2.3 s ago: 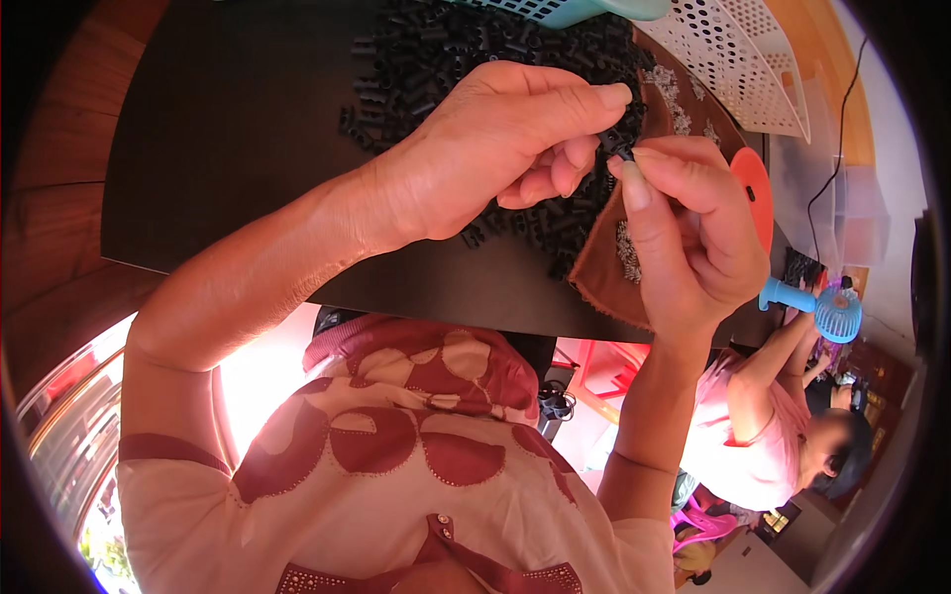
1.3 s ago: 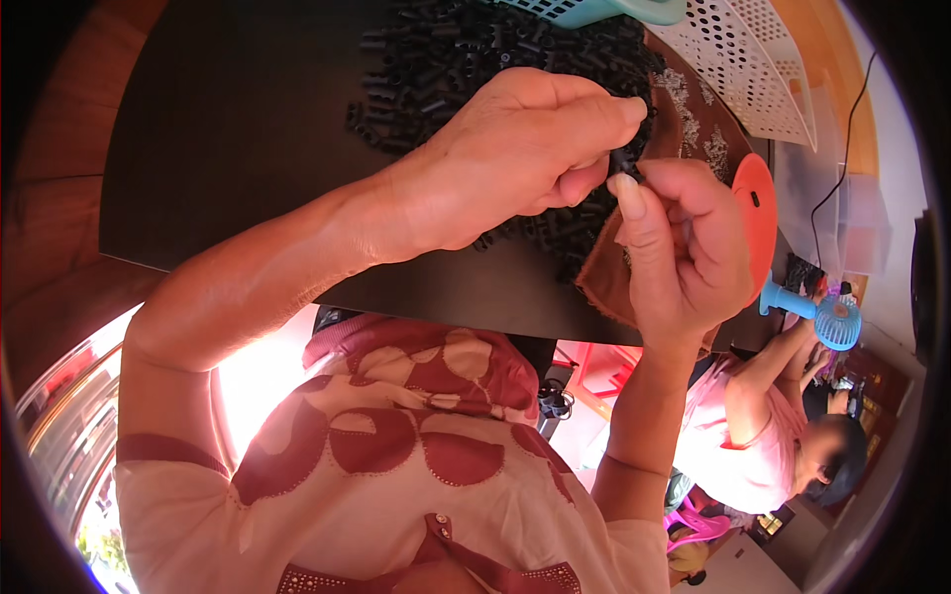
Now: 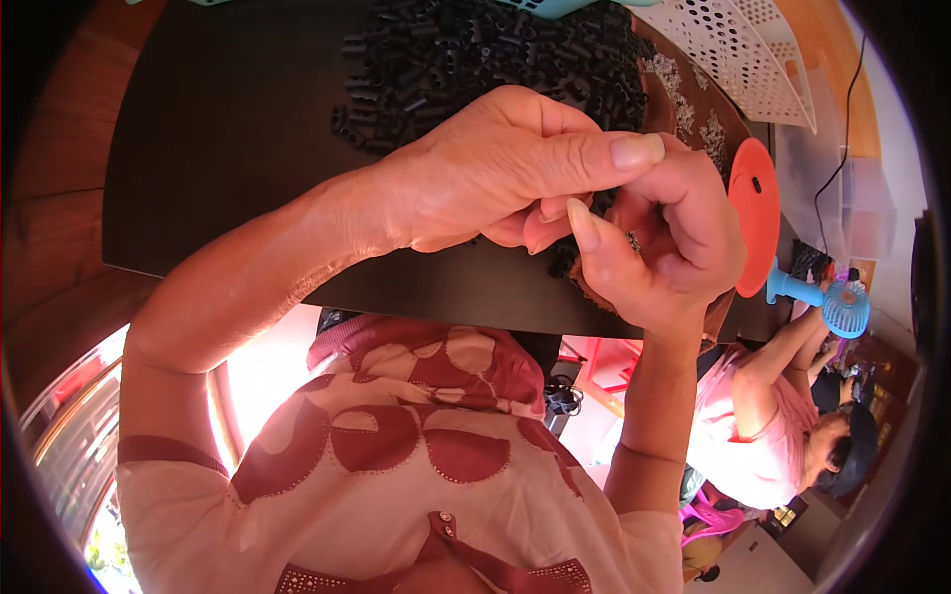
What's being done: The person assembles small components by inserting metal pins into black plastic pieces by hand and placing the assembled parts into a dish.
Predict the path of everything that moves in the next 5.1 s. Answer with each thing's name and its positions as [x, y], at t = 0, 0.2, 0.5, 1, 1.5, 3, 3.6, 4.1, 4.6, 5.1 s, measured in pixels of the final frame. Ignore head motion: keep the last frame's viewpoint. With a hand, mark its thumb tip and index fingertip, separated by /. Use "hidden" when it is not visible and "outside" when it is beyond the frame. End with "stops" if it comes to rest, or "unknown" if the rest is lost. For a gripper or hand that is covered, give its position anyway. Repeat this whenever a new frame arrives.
black plastic piece: hidden hidden hidden hidden [594, 127] [642, 168] hidden hidden hidden hidden
left hand: [652, 132]/[604, 204] [662, 157]/[598, 230] [645, 128]/[551, 207] outside/[519, 70] outside/[492, 44] [636, 129]/[614, 188] outside/[536, 11] outside/[532, 19] outside/[533, 17] outside/[546, 44]
right hand: [570, 206]/[610, 169] [574, 213]/[614, 187] [612, 226]/[654, 207] [758, 218]/[756, 217] [601, 134]/[601, 117] [634, 182]/[649, 153] [619, 87]/[609, 68] [606, 99]/[591, 76] [651, 120]/[644, 100] [720, 151]/[720, 136]

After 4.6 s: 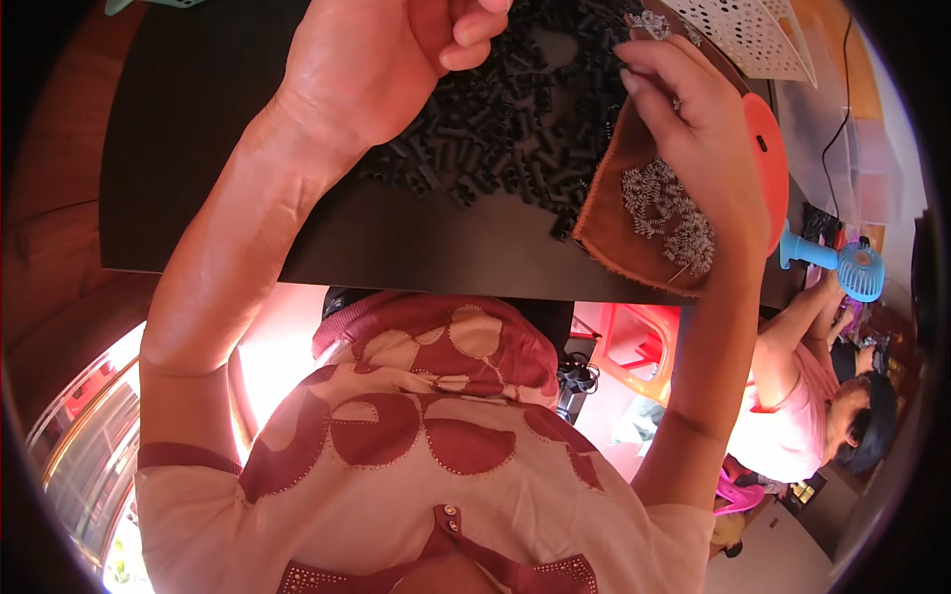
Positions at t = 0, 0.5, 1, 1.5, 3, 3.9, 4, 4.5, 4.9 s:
black plastic piece: hidden hidden hidden hidden [598, 75] [562, 40] [564, 34] [557, 35] [565, 37]
small metal spring pin: hidden hidden hidden hidden [619, 81] [643, 136] [697, 148] [729, 160] [723, 156]
left hand: outside outside outside/[513, 9] outside/[506, 18] [589, 28]/[583, 97] [546, 1]/[551, 59] outside/[548, 60] outside/[542, 58] outside/[551, 63]
right hand: [643, 74]/[633, 53] [722, 107]/[720, 92] [697, 128]/[692, 110] [693, 131]/[692, 121] [634, 93]/[639, 92] [663, 151]/[669, 142] [703, 165]/[705, 160] [736, 166]/[731, 165] [734, 160]/[726, 154]

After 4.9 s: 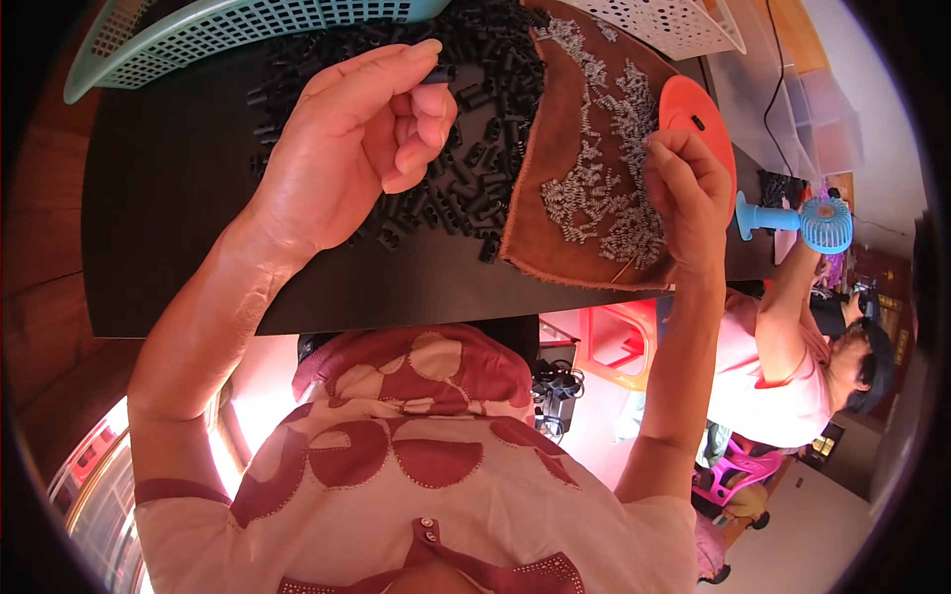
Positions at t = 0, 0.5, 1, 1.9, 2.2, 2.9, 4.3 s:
black plastic piece: [437, 76] [432, 71] [432, 71] [440, 79] [440, 87] [447, 92] [449, 82]
small metal spring pin: hidden hidden hidden hidden hidden [600, 88] [489, 76]
left hand: [419, 38]/[429, 103] [406, 36]/[425, 93] [406, 37]/[424, 94] [411, 43]/[429, 109] [407, 46]/[425, 114] [403, 49]/[425, 101] [431, 45]/[444, 111]
right hand: [658, 145]/[650, 141] [628, 46]/[632, 47] [627, 41]/[631, 37] [643, 115]/[630, 102] [637, 123]/[627, 108] [612, 99]/[617, 93] [497, 81]/[487, 61]

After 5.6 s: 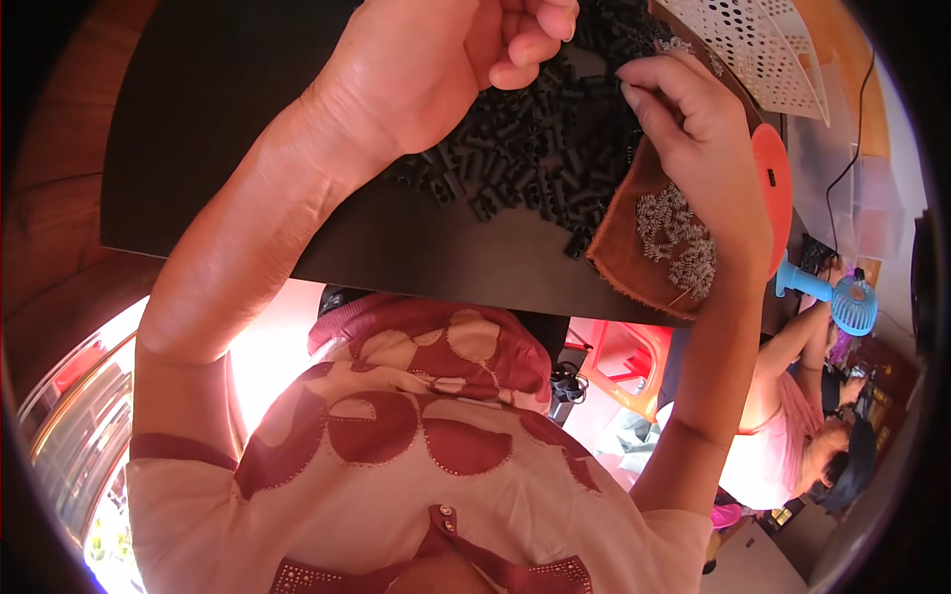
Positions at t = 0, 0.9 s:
right hand: [641, 87]/[635, 71] [596, 62]/[599, 49]

